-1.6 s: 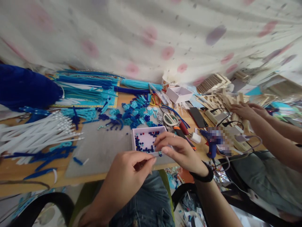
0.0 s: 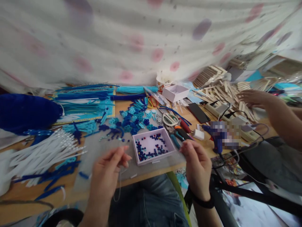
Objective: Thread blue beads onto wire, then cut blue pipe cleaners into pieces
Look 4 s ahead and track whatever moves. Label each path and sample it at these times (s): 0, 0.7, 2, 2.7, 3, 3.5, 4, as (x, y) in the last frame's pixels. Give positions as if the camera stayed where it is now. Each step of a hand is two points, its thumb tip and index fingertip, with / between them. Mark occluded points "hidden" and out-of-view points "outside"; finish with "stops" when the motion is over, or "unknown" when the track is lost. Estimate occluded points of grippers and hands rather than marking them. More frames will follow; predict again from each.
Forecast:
thin clear beading wire: (120, 183) (107, 193) (142, 163) (144, 161) (144, 161) (140, 161) (138, 159)
short white tube piece: (156, 162) hidden (149, 164) (150, 160) (150, 161) (147, 161) (145, 161)
turquoise bead: hidden hidden (139, 156) (144, 159) (144, 160) (140, 158) (137, 154)
left hand: (126, 150)/(125, 149) (111, 157)/(111, 155) (136, 169)/(138, 162) (140, 168)/(143, 159) (140, 167)/(143, 159) (135, 164)/(138, 159) (134, 163)/(136, 157)
right hand: (187, 145)/(183, 145) (158, 163)/(157, 163) (152, 169)/(148, 170) (153, 165)/(149, 167) (153, 166)/(149, 169) (150, 167)/(147, 172) (149, 166)/(145, 170)

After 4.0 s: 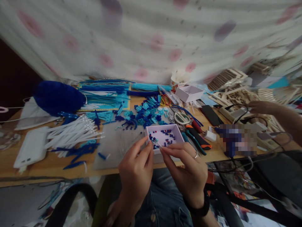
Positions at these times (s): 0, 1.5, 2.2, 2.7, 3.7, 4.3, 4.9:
thin clear beading wire: (156, 144) (155, 144) (167, 148) (163, 146) (171, 147) (168, 146) (164, 145)
short white tube piece: (161, 148) (159, 145) (191, 139) (218, 133) (174, 147) (172, 146) (170, 145)
turquoise bead: (154, 140) (156, 141) (170, 152) (160, 149) (167, 141) (164, 137) (158, 136)
left hand: (151, 147)/(153, 143) (151, 148)/(154, 144) (158, 153)/(164, 149) (155, 153)/(162, 151) (173, 149)/(171, 154) (168, 146)/(167, 152) (163, 143)/(162, 148)
right hand: (165, 151)/(163, 153) (164, 148)/(159, 149) (179, 130)/(174, 130) (205, 127)/(207, 126) (176, 148)/(179, 150) (176, 149)/(179, 150) (172, 150)/(175, 152)

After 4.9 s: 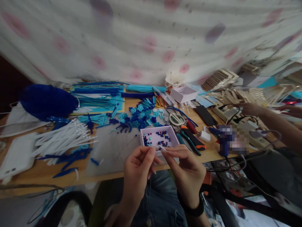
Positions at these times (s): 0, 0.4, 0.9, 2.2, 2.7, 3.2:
thin clear beading wire: (156, 149) (155, 148) (155, 148) (137, 133) (115, 138) (164, 139)
short white tube piece: (163, 148) (160, 148) (161, 150) (186, 134) (181, 132) (176, 129)
turquoise bead: (150, 139) (148, 141) (150, 143) (125, 131) hidden hidden
left hand: (155, 147)/(155, 152) (152, 148)/(154, 152) (150, 152)/(152, 150) (128, 138)/(127, 140) (110, 132)/(109, 135) (152, 141)/(154, 141)
right hand: (165, 153)/(167, 156) (163, 153)/(166, 155) (163, 153)/(165, 155) (188, 142)/(192, 145) unknown

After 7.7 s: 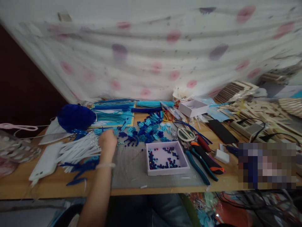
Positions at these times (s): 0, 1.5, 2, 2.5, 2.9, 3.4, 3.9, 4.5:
thin clear beading wire: hidden (144, 143) (146, 144) (157, 160) (141, 160) (153, 162) (163, 168) (162, 168)
left hand: (115, 136)/(113, 133) (142, 137)/(140, 136) (143, 138)/(141, 138) (151, 154)/(148, 157) (131, 147)/(133, 145) (146, 150)/(148, 150) (158, 156)/(157, 158) (158, 157)/(159, 157)

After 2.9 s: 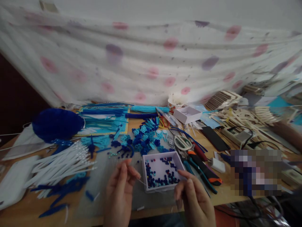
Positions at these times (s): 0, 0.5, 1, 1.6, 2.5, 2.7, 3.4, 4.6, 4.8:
thin clear beading wire: (141, 182) (154, 183) (167, 192) (166, 191) (163, 192) (161, 190) (152, 192) (158, 200) (157, 200)
left hand: (128, 166)/(130, 161) (147, 170)/(149, 169) (161, 179)/(160, 179) (162, 179)/(162, 177) (160, 179)/(158, 177) (154, 174)/(152, 174) (141, 161)/(140, 161) (144, 169)/(141, 163) (145, 171)/(142, 164)
right hand: (188, 179)/(178, 171) (170, 189)/(161, 198) (167, 203)/(160, 210) (166, 204)/(161, 212) (160, 202)/(156, 214) (162, 206)/(159, 225) (166, 206)/(159, 204) (169, 210)/(169, 224) (170, 212)/(169, 225)

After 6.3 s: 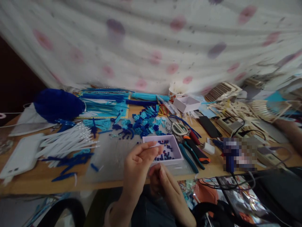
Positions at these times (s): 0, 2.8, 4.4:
left hand: (157, 146)/(155, 143) (146, 159)/(156, 159) (144, 159)/(153, 157)

